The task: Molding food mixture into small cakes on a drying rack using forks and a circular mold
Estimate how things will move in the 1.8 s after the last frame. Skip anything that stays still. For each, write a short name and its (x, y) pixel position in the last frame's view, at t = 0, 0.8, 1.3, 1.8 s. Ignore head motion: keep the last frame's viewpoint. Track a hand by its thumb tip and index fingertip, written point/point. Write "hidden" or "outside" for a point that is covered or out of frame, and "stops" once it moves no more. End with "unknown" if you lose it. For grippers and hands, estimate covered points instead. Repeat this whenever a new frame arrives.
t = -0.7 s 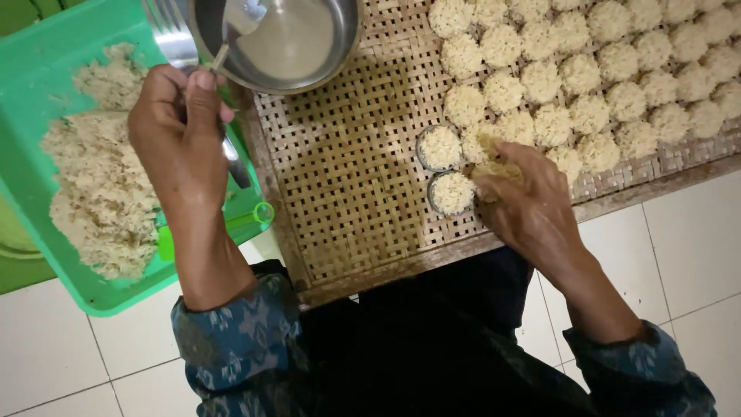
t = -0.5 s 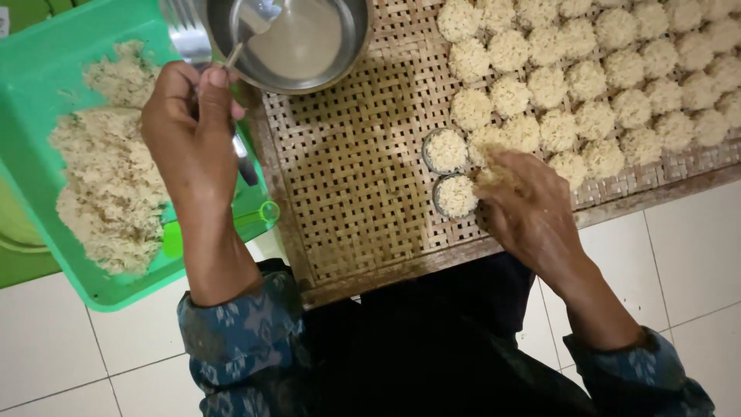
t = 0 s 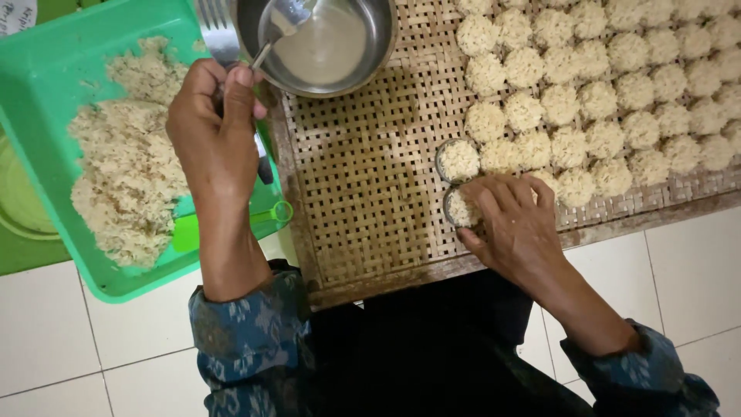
circular ring mold: (464, 206) (481, 199) (439, 116) (439, 119)
right hand: (461, 232)/(467, 188) (465, 217)/(477, 189) (438, 140)/(431, 91) (436, 184)/(460, 139)

